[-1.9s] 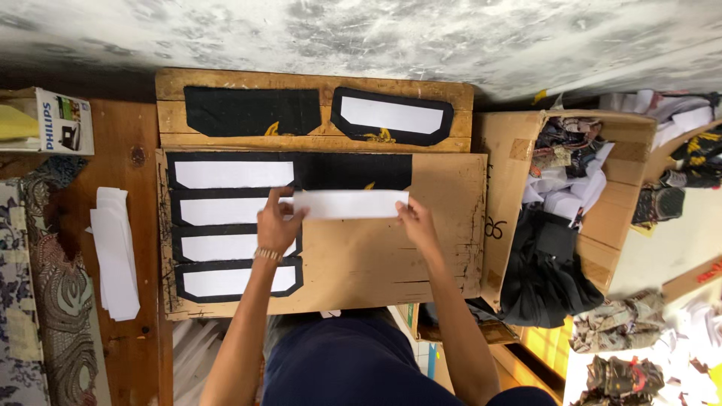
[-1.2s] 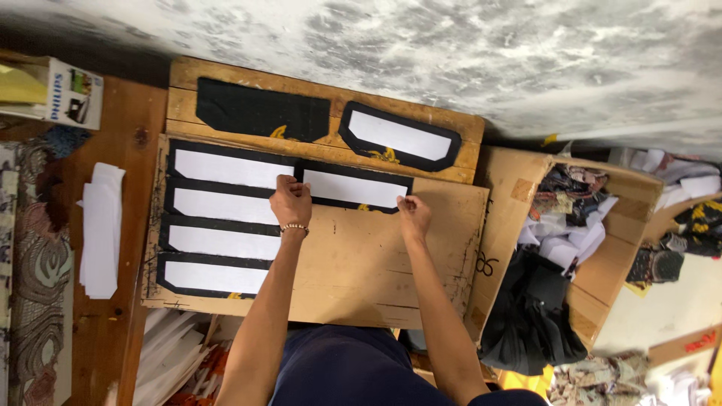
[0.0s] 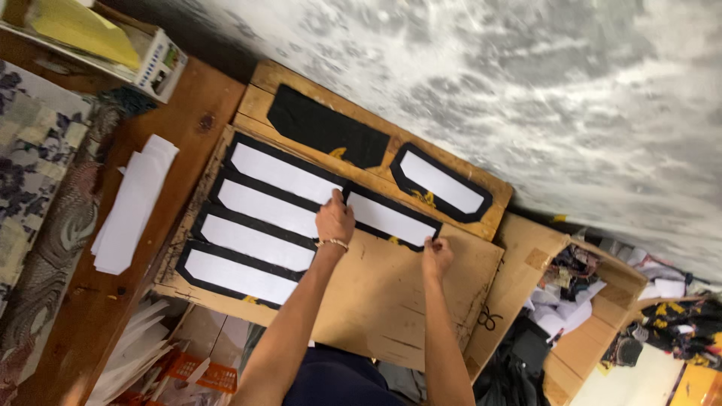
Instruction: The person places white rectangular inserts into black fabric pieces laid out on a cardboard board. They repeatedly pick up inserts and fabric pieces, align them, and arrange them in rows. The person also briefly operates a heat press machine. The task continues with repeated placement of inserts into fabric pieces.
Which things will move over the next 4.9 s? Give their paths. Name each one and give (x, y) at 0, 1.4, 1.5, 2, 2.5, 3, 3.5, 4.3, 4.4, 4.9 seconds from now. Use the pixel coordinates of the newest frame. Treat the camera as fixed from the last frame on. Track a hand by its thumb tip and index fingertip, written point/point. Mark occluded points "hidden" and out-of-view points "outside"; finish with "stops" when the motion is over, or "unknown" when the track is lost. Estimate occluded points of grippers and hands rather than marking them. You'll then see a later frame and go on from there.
black fabric piece: (328, 127) (330, 129) (328, 127) (326, 150) (371, 241) (368, 276) (377, 251) (381, 254) (379, 253) (381, 259)
left hand: (350, 206)/(341, 198) (209, 178)/(198, 180) (212, 180)/(202, 182) (320, 150)/(316, 123) (387, 250)/(382, 246) (377, 270)/(371, 270) (338, 236)/(334, 226) (338, 235)/(333, 226) (330, 232)/(322, 223) (148, 206)/(106, 182)
right hand: (428, 239)/(430, 246) (276, 116)/(280, 108) (279, 110)/(281, 109) (325, 154)/(329, 145) (388, 297)/(396, 285) (383, 305)/(381, 293) (422, 268)/(426, 275) (425, 267)/(428, 270) (426, 262)/(431, 264) (400, 269)/(405, 270)

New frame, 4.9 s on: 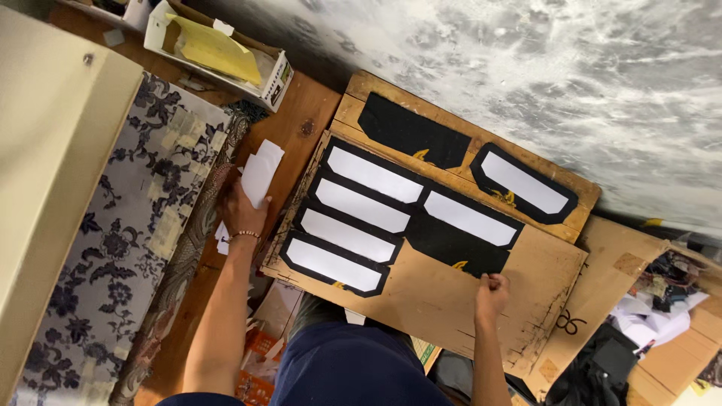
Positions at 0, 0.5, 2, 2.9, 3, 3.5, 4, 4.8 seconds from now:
white rectangular insert: (253, 189) (254, 190) (467, 267) (470, 264) stops
black fabric piece: (414, 132) (414, 132) (414, 132) (414, 132) (414, 132) (424, 142) (428, 144) (441, 220)
left hand: (268, 199)/(238, 178) (265, 200)/(247, 192) (434, 251)/(429, 242) (435, 247)/(431, 239) (433, 247)/(429, 242) (358, 249)/(352, 244) (296, 213)/(290, 210) (491, 260)/(497, 252)
right hand: (485, 273)/(491, 274) (479, 262)/(484, 262) (505, 285)/(504, 290) (508, 283)/(512, 293) (510, 277)/(515, 285) (391, 141)/(400, 135) (387, 132)/(390, 129) (470, 259)/(489, 219)

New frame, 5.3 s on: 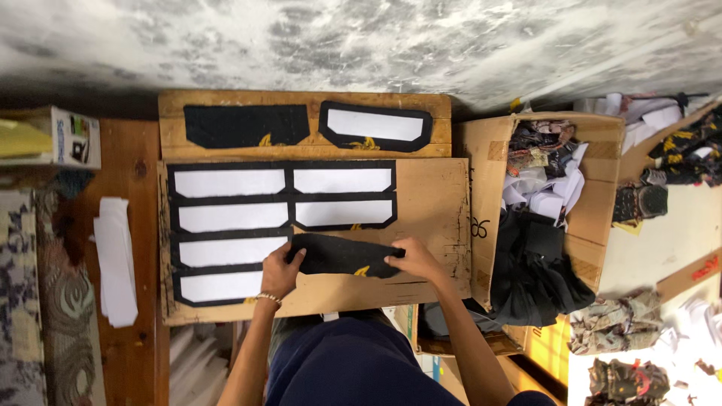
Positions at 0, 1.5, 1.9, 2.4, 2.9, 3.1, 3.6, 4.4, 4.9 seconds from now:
white rectangular insert: (115, 264) (115, 248) (121, 245) (127, 246) (133, 263) (242, 274) (360, 259) (356, 244) (366, 242)
black fabric piece: (347, 256) (360, 242) stops
left hand: (303, 251)/(296, 249) (122, 249)/(73, 247) (103, 254)/(68, 248) (111, 258)/(78, 253) (114, 271)/(97, 268) (226, 289)/(217, 273) (323, 267)/(314, 260) (313, 250)/(306, 254) (311, 249)/(305, 253)
right hand: (387, 261)/(392, 257) (388, 235)/(395, 235) (350, 228)/(359, 229) (330, 222)/(337, 221) (318, 223)/(325, 221) (281, 268)/(286, 240) (398, 258)/(395, 254) (400, 246)/(406, 249) (403, 246)/(408, 250)

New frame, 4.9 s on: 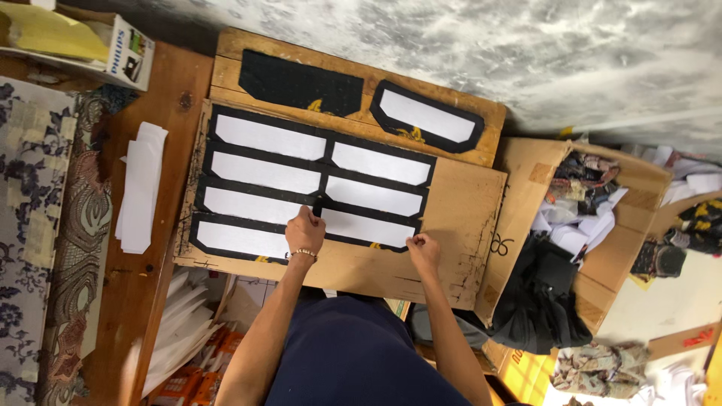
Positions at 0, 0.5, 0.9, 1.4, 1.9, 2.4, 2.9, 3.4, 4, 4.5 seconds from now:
black fabric piece: (301, 83) (301, 83) (310, 92) (315, 92) (299, 76) (330, 86) (357, 146) (337, 237) (360, 271) (364, 267)
left hand: (319, 219)/(312, 222) (273, 213)/(260, 219) (172, 203)/(162, 213) (172, 154)/(158, 157) (257, 42)/(255, 52) (229, 48)/(227, 55) (366, 159)/(368, 141) (343, 238)/(342, 234) (318, 268)/(311, 258) (319, 266)/(311, 254)
right hand: (408, 240)/(412, 245) (315, 152)/(320, 144) (228, 86)/(235, 69) (258, 77)/(261, 75) (275, 61)/(277, 58) (331, 74)/(331, 71) (356, 149)/(359, 141) (371, 286)/(371, 265) (407, 285)/(415, 286) (411, 278)/(418, 283)

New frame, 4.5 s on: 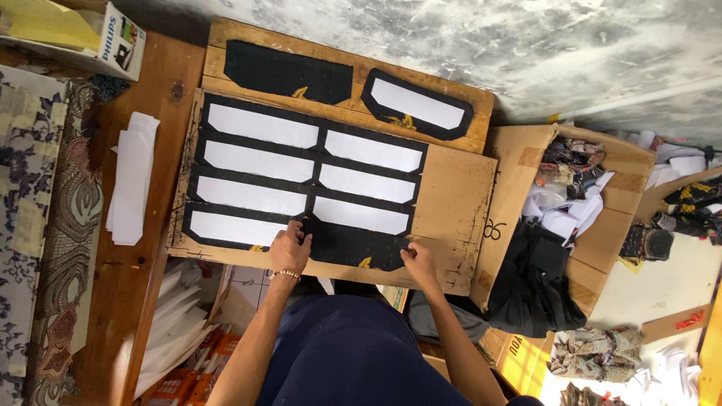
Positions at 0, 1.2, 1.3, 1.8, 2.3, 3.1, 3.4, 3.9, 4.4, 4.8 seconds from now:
white rectangular insert: (132, 180) (127, 168) (124, 167) (277, 256) (348, 267) (352, 253) (353, 253) (354, 256) (337, 249) (337, 249)
left hand: (309, 236)/(300, 225) (115, 176)/(88, 165) (109, 176)/(88, 170) (259, 269)/(259, 255) (313, 261)/(301, 251) (306, 248)/(296, 240) (306, 247)/(296, 241) (305, 245)/(292, 241) (224, 221)/(213, 219) (156, 190)/(144, 186)
right hand: (402, 252)/(409, 256) (343, 221)/(350, 215) (335, 215)/(343, 209) (287, 249)/(290, 239) (385, 276)/(389, 283) (395, 264)/(398, 266) (395, 263)/(399, 266) (398, 261)/(403, 263) (291, 134)/(295, 127) (299, 118)/(304, 109)

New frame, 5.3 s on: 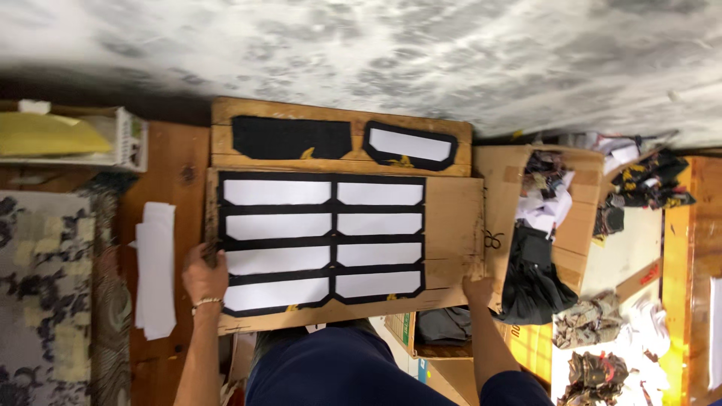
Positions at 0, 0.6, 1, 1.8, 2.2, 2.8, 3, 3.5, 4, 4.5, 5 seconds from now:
black fabric piece: (291, 138) (291, 138) (291, 138) (291, 138) (296, 144) (291, 136) (323, 135) (434, 213) (417, 228) (418, 229) (426, 223)
left hand: (221, 251)/(204, 245) (222, 260)/(212, 257) (222, 266)/(210, 268) (203, 295)/(199, 296) (194, 290)/(191, 294) (277, 167)/(239, 140) (327, 136)/(323, 119) (461, 190)/(452, 189) (428, 189)/(434, 175) (429, 187)/(429, 175) (431, 174)/(429, 164)
right hand: (462, 270)/(489, 267) (474, 278)/(494, 277) (473, 282)/(493, 275) (262, 155)/(263, 141) (245, 151)/(246, 141) (281, 139)/(280, 132) (333, 144)/(334, 130) (440, 253)/(436, 246) (423, 269)/(421, 277) (423, 269)/(423, 278) (430, 266)/(429, 281)

